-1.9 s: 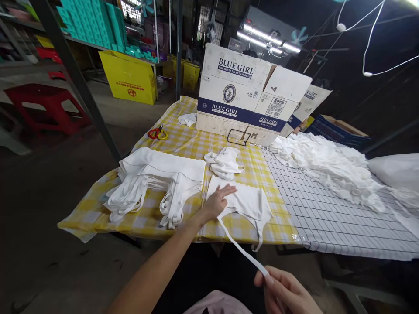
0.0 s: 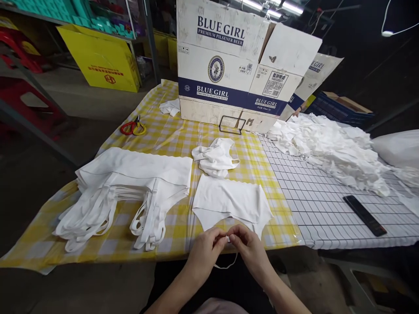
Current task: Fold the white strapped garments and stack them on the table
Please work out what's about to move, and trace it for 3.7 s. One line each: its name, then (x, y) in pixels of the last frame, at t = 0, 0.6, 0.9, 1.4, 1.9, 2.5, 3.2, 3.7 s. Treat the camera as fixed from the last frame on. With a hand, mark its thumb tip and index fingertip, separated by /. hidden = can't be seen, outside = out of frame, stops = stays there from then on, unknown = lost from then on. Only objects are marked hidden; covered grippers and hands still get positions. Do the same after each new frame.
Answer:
left hand: (226, 237)/(229, 239) (223, 212)/(228, 206) (221, 207)/(225, 207) (225, 206)/(224, 207) (225, 207)/(224, 208) (225, 206)/(227, 207) (203, 187)/(211, 177) (205, 177)/(208, 169)
right hand: (231, 234)/(229, 238) (232, 207)/(232, 211) (231, 204)/(230, 208) (230, 203)/(227, 207) (228, 203)/(226, 208) (231, 205)/(231, 211) (263, 188)/(266, 190) (268, 187)/(264, 184)

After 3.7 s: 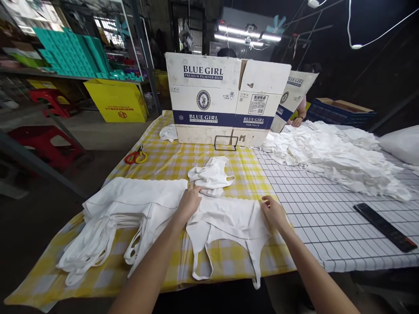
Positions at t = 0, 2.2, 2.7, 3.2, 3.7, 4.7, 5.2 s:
white strapped garment: (229, 220) outside (237, 234) (230, 227) (227, 222) (232, 221) (231, 220)

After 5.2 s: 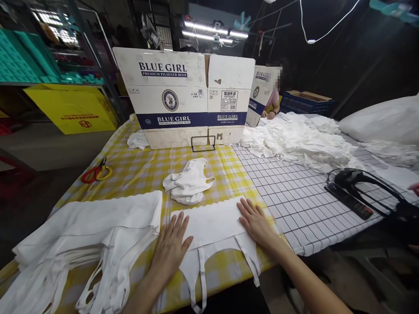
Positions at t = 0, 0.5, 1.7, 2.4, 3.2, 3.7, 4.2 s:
white strapped garment: (213, 227) (214, 226) (213, 231) (215, 231) (202, 233) outside outside
left hand: (189, 235)/(188, 217) (199, 245)/(199, 225) (172, 302)/(171, 287) (177, 221)/(174, 227) (156, 235)/(148, 217) unknown
right hand: (242, 216)/(239, 201) (247, 232)/(241, 215) (290, 276)/(280, 275) (245, 204)/(248, 203) (253, 198)/(251, 204) (223, 256)/(228, 262) (102, 242)/(114, 251)

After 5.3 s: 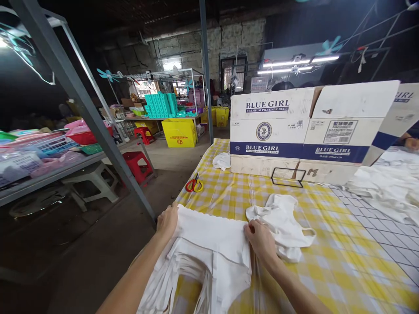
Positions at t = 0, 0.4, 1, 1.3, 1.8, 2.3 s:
white strapped garment: (280, 222) (279, 216) (280, 223) (325, 231) outside outside
left hand: (178, 208)/(176, 209) (192, 219)/(191, 209) (257, 300)/(251, 255) (320, 263)/(275, 220) outside outside
right hand: (249, 225)/(251, 232) (267, 226)/(265, 220) (286, 192)/(282, 195) (367, 188)/(355, 193) unknown

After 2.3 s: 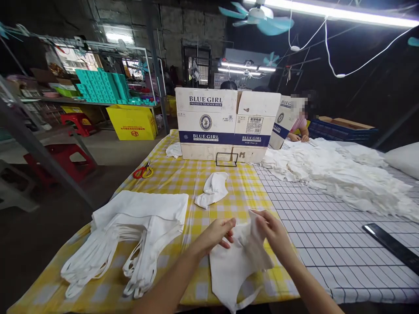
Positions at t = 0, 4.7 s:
white strapped garment: (239, 255) (235, 262)
left hand: (235, 220)/(237, 228) (185, 221)/(178, 232)
right hand: (256, 218)/(253, 222) (283, 224)/(288, 232)

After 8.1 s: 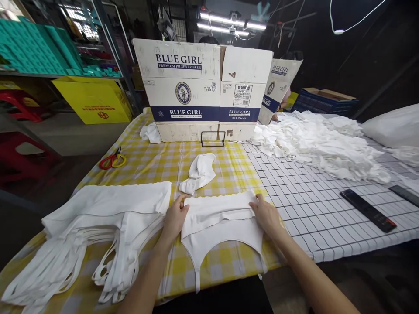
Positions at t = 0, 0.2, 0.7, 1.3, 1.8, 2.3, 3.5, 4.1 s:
white strapped garment: (221, 219) (222, 218) (222, 221) (221, 223) (221, 210) (220, 210) (210, 215) (211, 214)
left hand: (188, 205)/(188, 197) (187, 207)/(186, 198) (183, 233)/(185, 237) (186, 209)/(182, 213) (194, 209)/(191, 194) (209, 227)/(212, 206) (242, 226)/(248, 210) (243, 229)/(249, 211)
right hand: (253, 202)/(257, 198) (258, 205)/(260, 196) (267, 219)/(260, 219) (253, 195)/(257, 201) (252, 197)/(251, 187) (260, 221)/(257, 204) (260, 288)/(262, 283) (317, 300)/(313, 305)

